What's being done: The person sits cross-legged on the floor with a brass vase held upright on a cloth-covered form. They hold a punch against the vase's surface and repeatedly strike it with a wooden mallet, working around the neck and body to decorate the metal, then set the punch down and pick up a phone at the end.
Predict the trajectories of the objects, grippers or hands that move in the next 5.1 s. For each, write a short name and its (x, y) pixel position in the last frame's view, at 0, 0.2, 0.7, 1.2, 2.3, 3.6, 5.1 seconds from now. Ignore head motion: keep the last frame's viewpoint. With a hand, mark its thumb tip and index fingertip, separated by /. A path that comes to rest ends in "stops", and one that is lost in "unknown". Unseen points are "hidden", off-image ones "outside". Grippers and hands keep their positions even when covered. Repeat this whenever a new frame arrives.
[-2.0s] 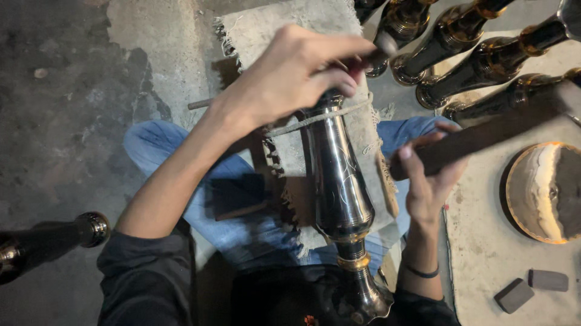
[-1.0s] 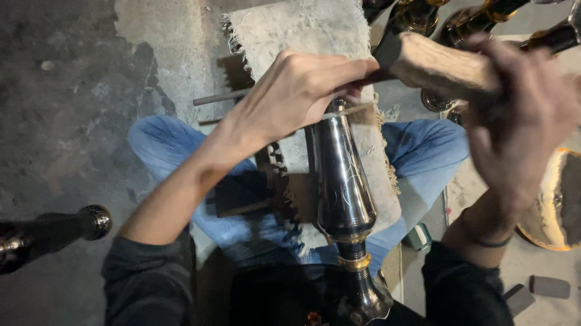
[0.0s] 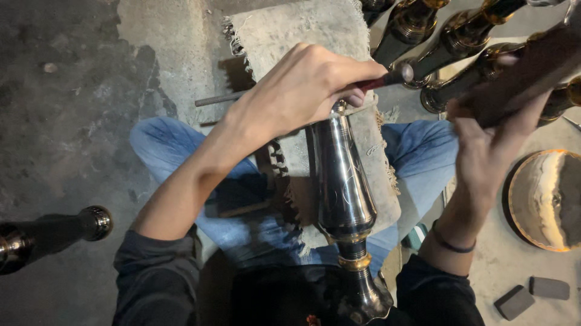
red-handled metal punch: (374, 82) (380, 92) (365, 80) (365, 91) (321, 83) (341, 88) (282, 75)
wooden mallet stick: (522, 77) (522, 90) (502, 81) (501, 86) (409, 43) (528, 90) (484, 79)
left hand: (357, 91)/(385, 68) (355, 93)/(386, 81) (352, 94)/(372, 65) (348, 97)/(374, 77) (329, 88)/(329, 72) (328, 91)/(352, 69) (296, 84)/(294, 75)
right hand: (459, 113)/(497, 70) (449, 123)/(491, 87) (446, 120)/(490, 84) (463, 98)/(511, 63) (486, 71)/(481, 24) (477, 93)/(531, 57) (410, 112)/(456, 46)

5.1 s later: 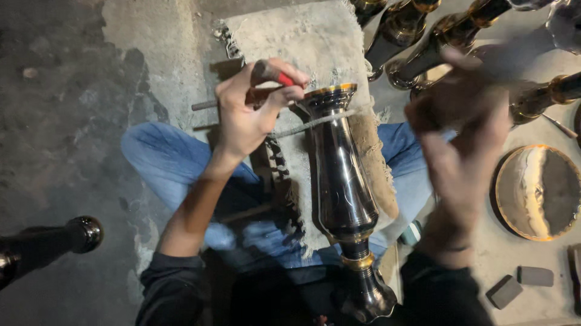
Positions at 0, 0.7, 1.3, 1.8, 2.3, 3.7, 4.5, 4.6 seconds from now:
red-handled metal punch: (283, 79) (388, 102) (387, 112) (388, 113) (390, 110) (381, 114) (372, 113) (373, 113)
wooden mallet stick: (486, 81) (458, 119) (430, 123) (441, 111) (481, 122) (479, 148) (447, 118) (499, 147)
left hand: (298, 88)/(296, 79) (365, 104)/(389, 89) (371, 103)/(400, 98) (367, 122)/(401, 105) (359, 104)/(398, 98) (359, 108)/(382, 102) (351, 102)/(380, 98) (349, 104)/(379, 97)
right hand: (413, 114)/(458, 50) (400, 156)/(432, 142) (405, 151)/(466, 138) (412, 147)/(484, 141) (424, 150)/(487, 136) (412, 149)/(459, 136) (427, 141)/(475, 119) (444, 140)/(492, 126)

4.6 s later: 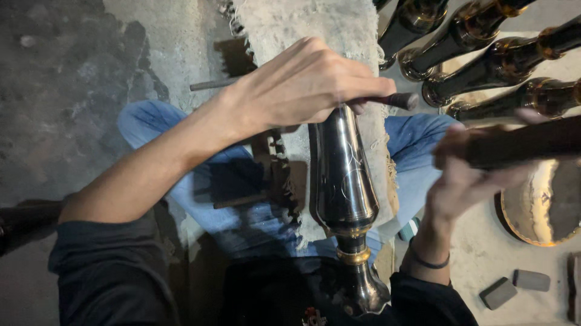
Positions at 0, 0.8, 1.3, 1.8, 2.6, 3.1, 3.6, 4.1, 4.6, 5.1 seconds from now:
red-handled metal punch: (381, 100) (377, 107) (379, 106) (366, 100) (368, 111) (361, 102) (352, 106) (321, 116) (358, 203) (350, 134)
wooden mallet stick: (517, 145) (438, 105) (516, 153) (527, 150) (427, 131) (490, 101) (523, 149) (437, 127) (399, 141) (431, 126)
left hand: (356, 88)/(389, 81) (358, 94)/(388, 100) (349, 88)/(385, 88) (340, 97)/(373, 88) (341, 101)/(372, 95) (335, 98)/(373, 87) (335, 101)/(357, 97) (324, 115)/(337, 110) (368, 200)/(373, 203) (353, 147)/(372, 126)
right hand: (457, 135)/(512, 121) (416, 133)/(436, 127) (456, 136)/(512, 122) (478, 141)/(526, 129) (443, 145)/(487, 126) (455, 139)/(474, 130) (465, 135)/(484, 110) (427, 161)/(446, 139) (375, 194)/(384, 166) (392, 167)/(407, 154)

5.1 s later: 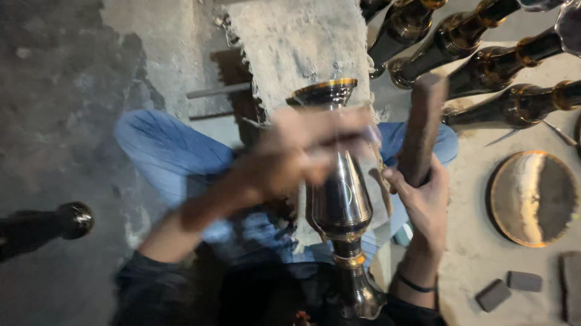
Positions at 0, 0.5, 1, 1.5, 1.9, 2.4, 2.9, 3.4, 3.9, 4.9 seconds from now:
red-handled metal punch: (343, 138) (366, 211) (383, 146) (381, 65) (384, 74) (393, 81) (390, 84) (382, 85) (357, 67) (381, 83)
wooden mallet stick: (420, 131) (403, 158) (414, 149) (459, 97) (467, 85) (449, 78) (499, 92) (482, 78) (519, 52) (438, 72)
left hand: (347, 151)/(364, 130) (377, 212)/(391, 208) (396, 154)/(412, 134) (365, 73)/(396, 42) (369, 82)/(402, 54) (380, 89)/(414, 60) (365, 82)/(408, 66) (362, 85)/(403, 69) (341, 84)/(365, 52) (350, 87)/(383, 73)
right hand: (385, 171)/(399, 159) (378, 214)/(381, 191) (385, 198)/(393, 175) (406, 137)/(429, 125) (448, 119)/(520, 85) (413, 123)/(458, 88) (441, 120)/(499, 103) (456, 120)/(517, 78) (466, 87)/(543, 24) (434, 121)/(468, 91)

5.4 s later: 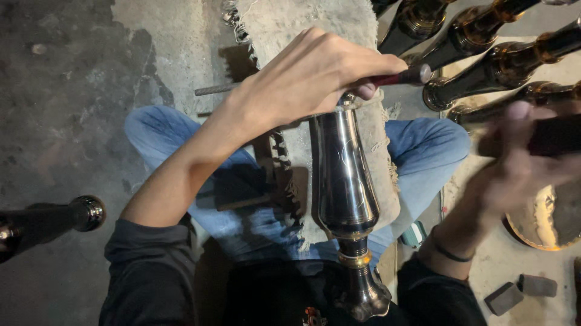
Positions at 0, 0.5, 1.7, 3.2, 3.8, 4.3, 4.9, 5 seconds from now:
red-handled metal punch: (389, 79) (378, 78) (343, 72) (325, 98) (313, 74) (333, 82) (323, 81) (319, 83)
wooden mallet stick: (540, 136) (528, 74) (548, 47) (383, 73) (342, 16) (420, 48) (515, 29) (506, 36)
left hand: (370, 85)/(405, 60) (354, 88)/(382, 67) (338, 81)/(349, 55) (329, 81)/(339, 84) (319, 82)/(320, 68) (336, 99)/(341, 76) (322, 85)/(334, 75) (320, 86)/(328, 80)
right hand: (508, 122)/(576, 106) (484, 92)/(547, 54) (480, 77)/(493, 8) (461, 68)/(430, 20) (445, 36)/outside (453, 82)/(459, 30) (452, 67)/(467, 7) (440, 66)/(432, 21)

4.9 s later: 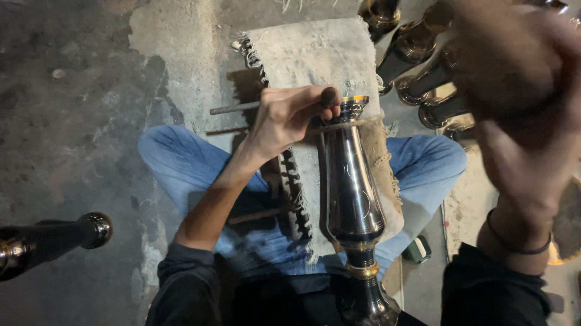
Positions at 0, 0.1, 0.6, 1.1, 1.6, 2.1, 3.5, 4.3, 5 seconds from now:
red-handled metal punch: (330, 102) (326, 104) (309, 91) (289, 77) (267, 61) (394, 109) (396, 120) (388, 119) (385, 130)
wooden mallet stick: (499, 59) (492, 65) (318, 104) (329, 93) (450, 103) (482, 149) (487, 146) (454, 125) (475, 147)
left hand: (330, 106)/(340, 97) (327, 107)/(334, 102) (316, 105)/(317, 104) (309, 114)/(307, 111) (286, 74)/(282, 66) (370, 114)/(409, 99) (373, 114)/(402, 107) (362, 109)/(399, 105) (361, 117)/(390, 123)
right hand: (448, 90)/(457, 42) (437, 89)/(428, 52) (397, 90)/(356, 50) (397, 89)/(350, 37) (403, 154)/(446, 116) (431, 173)/(462, 159) (426, 172)/(483, 158) (434, 155)/(468, 137) (415, 151)/(455, 145)

